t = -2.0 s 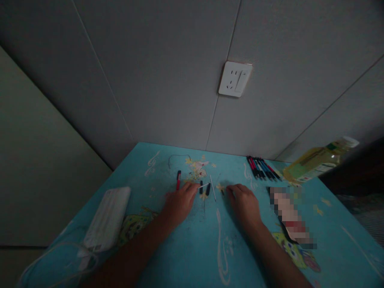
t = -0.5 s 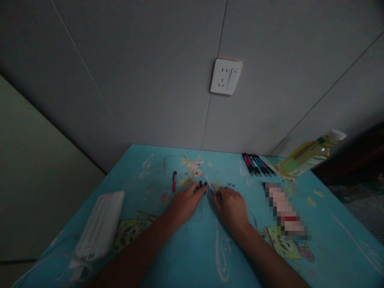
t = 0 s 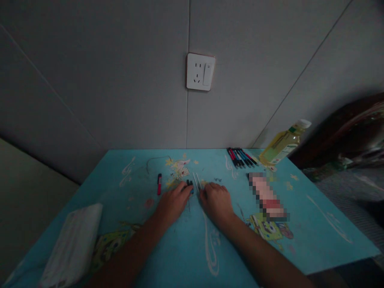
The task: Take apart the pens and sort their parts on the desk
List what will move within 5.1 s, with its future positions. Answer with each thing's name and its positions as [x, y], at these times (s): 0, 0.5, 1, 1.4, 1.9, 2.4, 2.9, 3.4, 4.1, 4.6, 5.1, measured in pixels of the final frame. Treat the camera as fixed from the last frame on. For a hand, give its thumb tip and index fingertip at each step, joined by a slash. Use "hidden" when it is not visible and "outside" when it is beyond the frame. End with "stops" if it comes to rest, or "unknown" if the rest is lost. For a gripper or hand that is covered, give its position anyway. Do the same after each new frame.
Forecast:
blue pen barrel: hidden hidden hidden [193, 194] [188, 192] [185, 194] [186, 192] [171, 186] [147, 181] [144, 174] [143, 174]
left hand: [190, 195]/[194, 187] [191, 195]/[194, 188] [190, 194]/[193, 187] [188, 195]/[192, 191] [183, 191]/[184, 186] [181, 191]/[181, 184] [180, 191]/[179, 184] [166, 181]/[164, 175] [140, 172]/[142, 166] [147, 175]/[149, 171] [146, 174]/[147, 170]
right hand: [204, 190]/[206, 194] [203, 189]/[206, 193] [204, 189]/[206, 193] [196, 197]/[193, 190] [196, 196]/[193, 194] [192, 202]/[188, 200] [194, 199]/[192, 200] [210, 182]/[208, 181] [193, 175]/[193, 175] [172, 169]/[171, 167] [158, 185]/[160, 180]

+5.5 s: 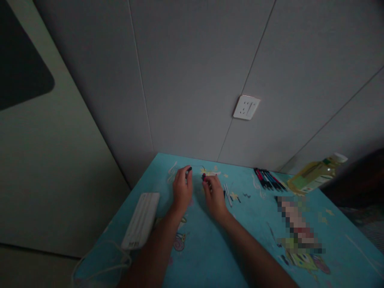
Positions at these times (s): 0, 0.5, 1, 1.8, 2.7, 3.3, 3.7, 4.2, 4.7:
blue pen barrel: [188, 172] [188, 173] [195, 177] [215, 185] [217, 188] [220, 184] [231, 186] [232, 187] [217, 189]
red pen barrel: [205, 179] [196, 190] stops
left hand: [190, 173]/[191, 168] [190, 173]/[190, 167] [192, 173]/[190, 171] [207, 181]/[203, 178] [210, 183]/[208, 180] [210, 184]/[208, 183] [225, 198]/[227, 197] [223, 196]/[223, 194] [210, 185]/[209, 182]
right hand: [206, 183]/[202, 180] [200, 189]/[201, 188] [208, 180]/[206, 180] [219, 195]/[218, 197] [221, 196]/[221, 198] [228, 190]/[222, 184] [231, 189]/[232, 177] [234, 186]/[233, 179] [220, 197]/[219, 194]

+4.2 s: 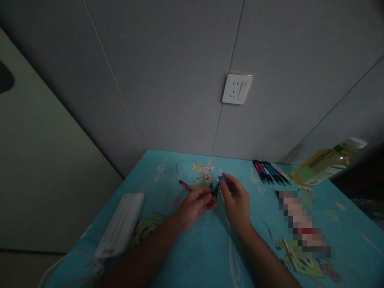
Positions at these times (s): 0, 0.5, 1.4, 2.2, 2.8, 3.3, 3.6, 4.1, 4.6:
blue pen barrel: [218, 185] [201, 188] [177, 180] [179, 178] [181, 178] [184, 180] stops
red pen: [258, 170] [258, 170] [258, 170] [258, 170] [258, 170] [258, 170] [257, 167] [256, 167] [224, 169]
left hand: [210, 195]/[212, 192] [197, 183]/[197, 179] [180, 174]/[176, 168] [184, 176]/[184, 172] [184, 175]/[183, 174] [188, 177]/[185, 170] [193, 184]/[192, 174] [212, 195]/[219, 186] [214, 199]/[219, 192]
right hand: [223, 183]/[223, 175] [207, 196]/[206, 193] [195, 191]/[194, 191] [198, 188]/[199, 190] [206, 190]/[205, 190] [253, 180]/[251, 177] [262, 180]/[262, 180] [265, 179]/[262, 177] [237, 184]/[234, 174]

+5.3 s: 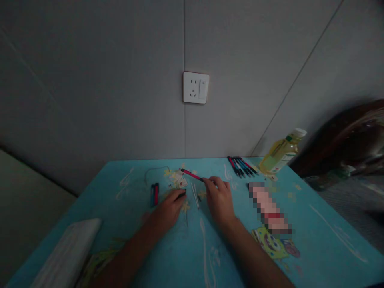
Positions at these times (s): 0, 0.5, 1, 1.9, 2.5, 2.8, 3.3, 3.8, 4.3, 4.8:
red pen: [194, 176] [193, 177] [192, 180] [192, 181] [181, 198] [180, 205] [177, 205] [176, 205] [175, 205] [173, 206]
black pen grip: [205, 181] [205, 181] [203, 182] [203, 182] [185, 199] [185, 204] stops
small pen tip cone: hidden hidden hidden hidden hidden hidden hidden [187, 200] [189, 200] [209, 194]
left hand: [181, 203]/[190, 197] [182, 204]/[190, 198] [180, 206]/[187, 201] [178, 203]/[187, 198] [176, 204]/[183, 196] [178, 210]/[181, 203] [177, 209]/[180, 207] [176, 208]/[179, 204] [176, 207]/[177, 208] [177, 207]/[177, 208]
right hand: [210, 187]/[203, 178] [211, 187]/[204, 179] [211, 187]/[204, 180] [210, 187]/[202, 180] [193, 197]/[187, 199] [191, 199]/[194, 210] [186, 207]/[184, 204] [189, 202]/[186, 200] [191, 202]/[185, 199] [228, 192]/[226, 191]

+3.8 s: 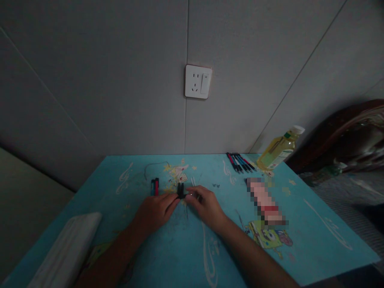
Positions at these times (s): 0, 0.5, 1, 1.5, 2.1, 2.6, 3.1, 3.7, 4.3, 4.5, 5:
red pen: [177, 198] [176, 199] [175, 200] [176, 201] [185, 207] [185, 206] [186, 207] [182, 206] hidden hidden hidden
white ink refill: hidden hidden hidden hidden hidden hidden hidden hidden [186, 195] [176, 185] [177, 186]
black pen grip: [182, 196] [183, 196] [185, 196] [185, 196] [193, 207] [193, 204] [190, 206] [191, 203] [200, 191] [199, 188] [185, 188]
small pen tip cone: [188, 194] [189, 194] [208, 189] [222, 185] stops
left hand: [177, 202]/[179, 198] [177, 200]/[178, 202] [178, 201]/[177, 202] [179, 202]/[178, 203] [184, 209]/[184, 208] [182, 208]/[182, 208] [184, 212]/[182, 211] [183, 209]/[186, 201] [177, 202]/[182, 195] [170, 194]/[173, 192] [170, 195]/[172, 196]
right hand: [189, 196]/[186, 194] [192, 196]/[186, 193] [227, 187]/[225, 185] [224, 187]/[222, 180] [193, 206]/[195, 217] [193, 207]/[192, 204] [191, 209]/[188, 212] [191, 210]/[188, 205] [205, 192]/[202, 190] [202, 193]/[198, 188] [187, 193]/[185, 184]

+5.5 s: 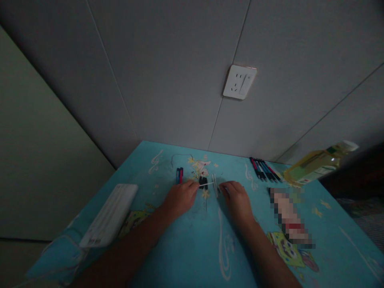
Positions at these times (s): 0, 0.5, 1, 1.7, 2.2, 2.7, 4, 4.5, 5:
red pen: hidden hidden hidden [192, 192] [197, 189] [202, 186] [213, 193] [222, 191] [217, 195]
white ink refill: [205, 185] [207, 187] [210, 185] [216, 186] [217, 185] [217, 185] hidden hidden hidden
left hand: [196, 189]/[198, 191] [197, 191]/[199, 192] [198, 190]/[200, 186] [196, 192]/[195, 187] [193, 190]/[194, 188] [200, 189]/[204, 185] [211, 199]/[213, 198] [205, 193]/[204, 190] [214, 206]/[213, 205]
right hand: [223, 189]/[220, 187] [225, 190]/[221, 186] [225, 189]/[223, 189] [218, 195]/[219, 199] [217, 194]/[218, 201] [216, 194]/[217, 201] [223, 190]/[219, 187] [231, 186]/[226, 184] [220, 189]/[215, 183]

